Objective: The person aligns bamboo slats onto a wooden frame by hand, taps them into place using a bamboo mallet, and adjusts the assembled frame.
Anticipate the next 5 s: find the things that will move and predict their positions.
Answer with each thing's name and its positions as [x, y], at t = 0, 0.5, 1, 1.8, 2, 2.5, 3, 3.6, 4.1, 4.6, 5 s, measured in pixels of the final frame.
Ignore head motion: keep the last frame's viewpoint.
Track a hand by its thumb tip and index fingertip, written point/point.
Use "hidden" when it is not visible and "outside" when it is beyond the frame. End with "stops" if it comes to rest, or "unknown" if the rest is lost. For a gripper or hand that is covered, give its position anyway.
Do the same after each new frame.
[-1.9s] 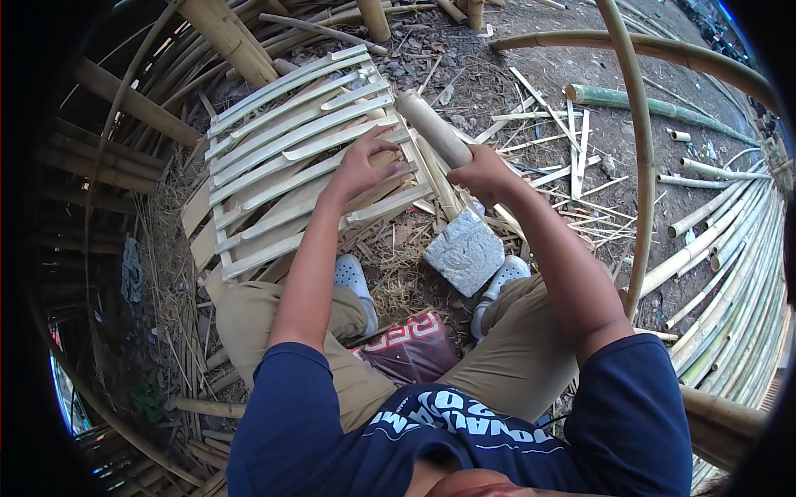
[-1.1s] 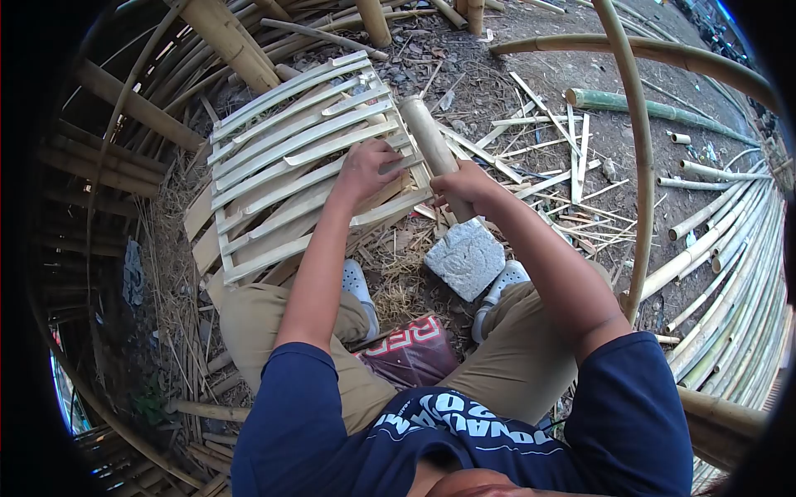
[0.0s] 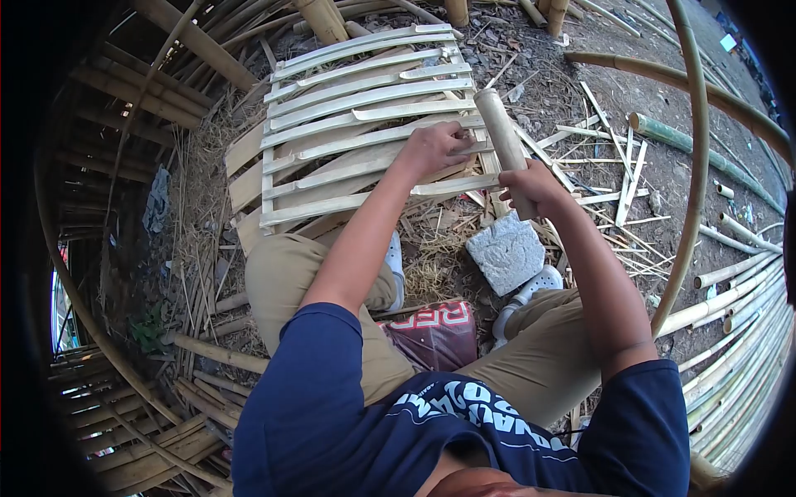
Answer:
thick bamboo mallet: [505, 144] [505, 144] [511, 142] [534, 144] [529, 140] [522, 136] [524, 143] [518, 143] [514, 128] [514, 131] [520, 125]
left hand: [465, 158]/[472, 145] [469, 157]/[471, 145] [464, 156]/[468, 142] [459, 153]/[463, 143] [460, 155]/[466, 144] [455, 153]/[468, 141] [455, 155]/[466, 142] [453, 155]/[454, 143] [451, 151]/[445, 147] stops
right hand: [499, 179]/[503, 172] [500, 180]/[505, 169] [506, 175]/[510, 167] [560, 187]/[565, 171] [559, 180]/[562, 166] [551, 174]/[554, 160] [555, 173]/[559, 160] [552, 176]/[554, 163] [544, 168]/[545, 151] [548, 168]/[547, 154] [550, 161]/[552, 145]

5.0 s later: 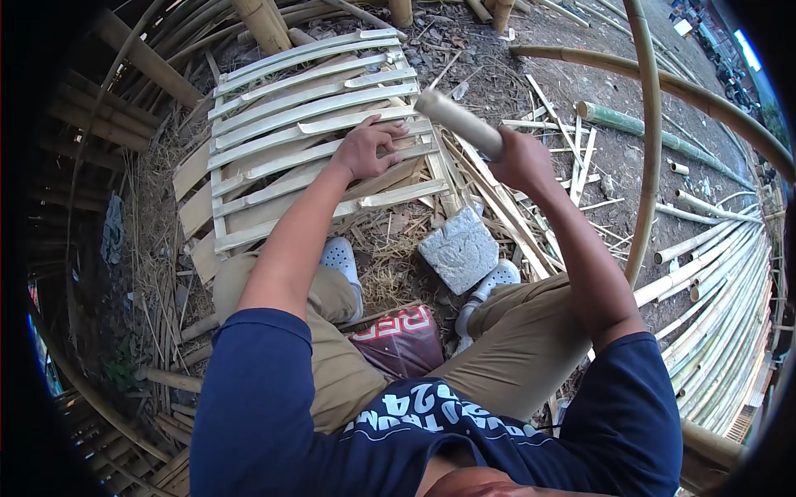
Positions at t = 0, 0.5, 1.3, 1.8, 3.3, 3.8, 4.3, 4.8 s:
thick bamboo mallet: [464, 127] [466, 124] [459, 140] [476, 117] [439, 127] [442, 127] [466, 116] [466, 112]
right hand: [497, 161]/[498, 144] [495, 161]/[496, 147] [499, 163]/[497, 148] [501, 159]/[505, 142] [454, 169]/[456, 158] [456, 168]/[458, 158] [482, 158]/[487, 148] [485, 144]/[492, 126]

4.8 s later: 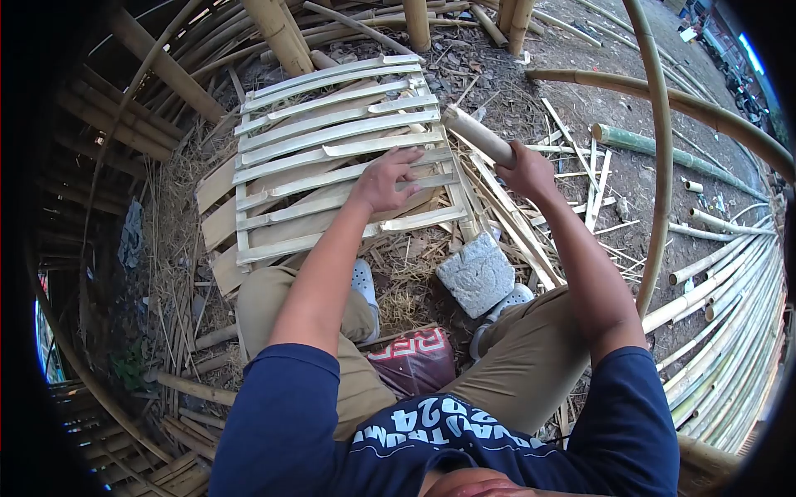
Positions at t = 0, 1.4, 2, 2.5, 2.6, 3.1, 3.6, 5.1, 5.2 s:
thick bamboo mallet: [483, 139] [477, 146] [476, 151] [486, 147] [487, 144] [482, 171] [481, 173] [489, 152] [488, 152]
right hand: [501, 170]/[508, 153] [506, 171]/[506, 157] [502, 176]/[503, 154] [505, 179]/[512, 157] [502, 178]/[514, 158] [501, 203]/[511, 182] [507, 195]/[516, 179] [513, 180]/[519, 166] [512, 181]/[519, 166]

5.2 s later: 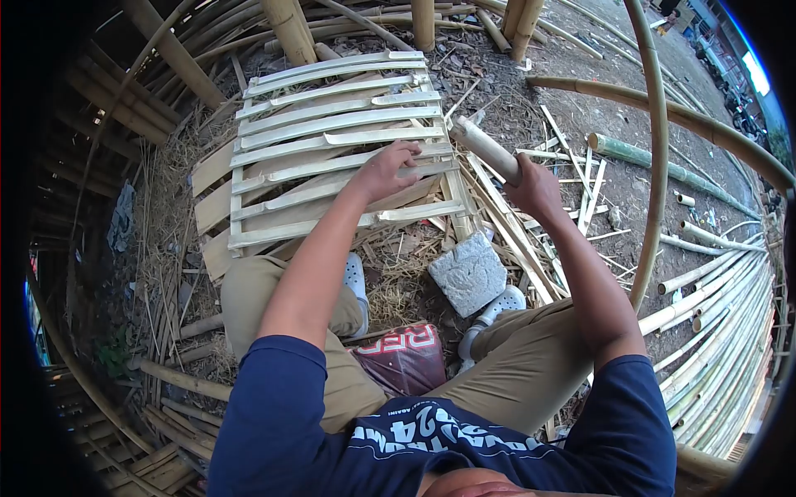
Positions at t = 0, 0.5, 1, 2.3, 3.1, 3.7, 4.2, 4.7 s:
thick bamboo mallet: [489, 150] [488, 153] [488, 154] [485, 157] [488, 158] [486, 158] [482, 169] [478, 173]
right hand: [511, 180]/[518, 166] [508, 188]/[516, 168] [509, 183]/[517, 168] [509, 184]/[513, 168] [510, 186]/[516, 169] [505, 189]/[512, 168] [501, 204]/[510, 183] [502, 204]/[511, 188]

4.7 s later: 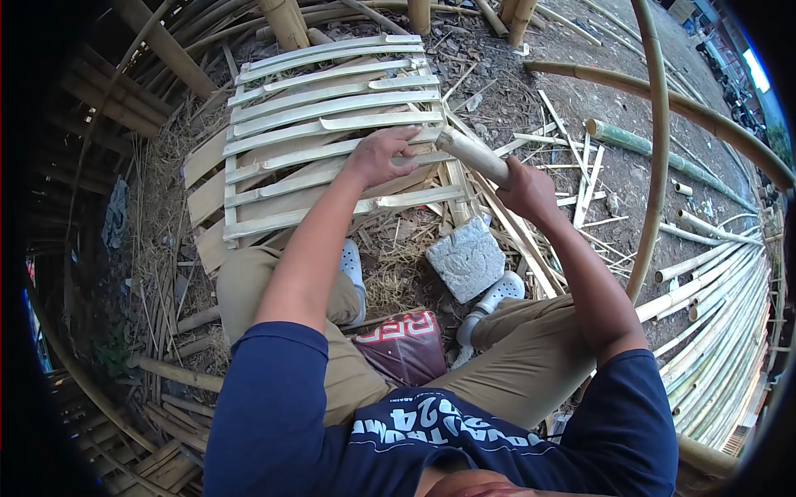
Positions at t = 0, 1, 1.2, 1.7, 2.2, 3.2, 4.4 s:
thick bamboo mallet: [478, 158] [477, 160] [488, 132] [480, 156] [475, 169] [480, 155] [483, 128]
right hand: [501, 190]/[511, 173] [503, 190]/[510, 171] [506, 170]/[517, 151] [509, 186]/[514, 174] [507, 189]/[509, 178] [507, 188]/[514, 171] [505, 162]/[514, 147]

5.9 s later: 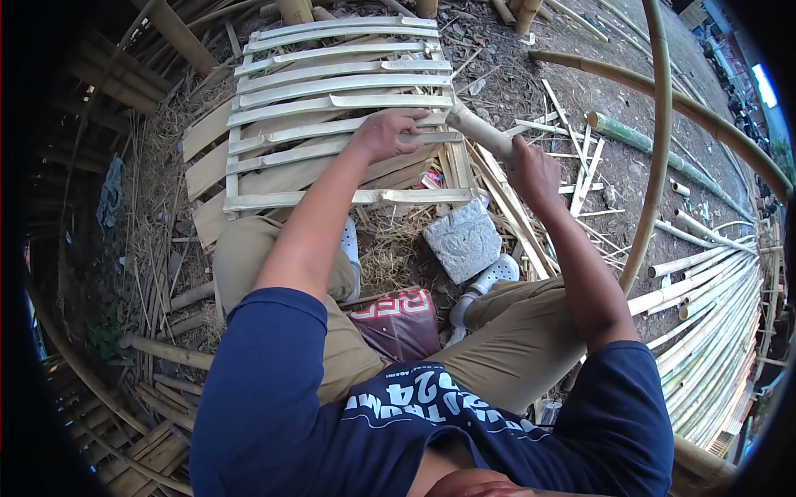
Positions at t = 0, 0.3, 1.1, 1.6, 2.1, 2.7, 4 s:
thick bamboo mallet: [485, 135] [488, 138] [488, 140] [487, 127] [505, 119] [494, 129] [494, 143]
right hand: [515, 166]/[518, 150] [515, 169]/[519, 151] [509, 172]/[518, 156] [507, 166]/[513, 152] [520, 156]/[528, 141] [509, 167]/[523, 146] [507, 180]/[521, 167]

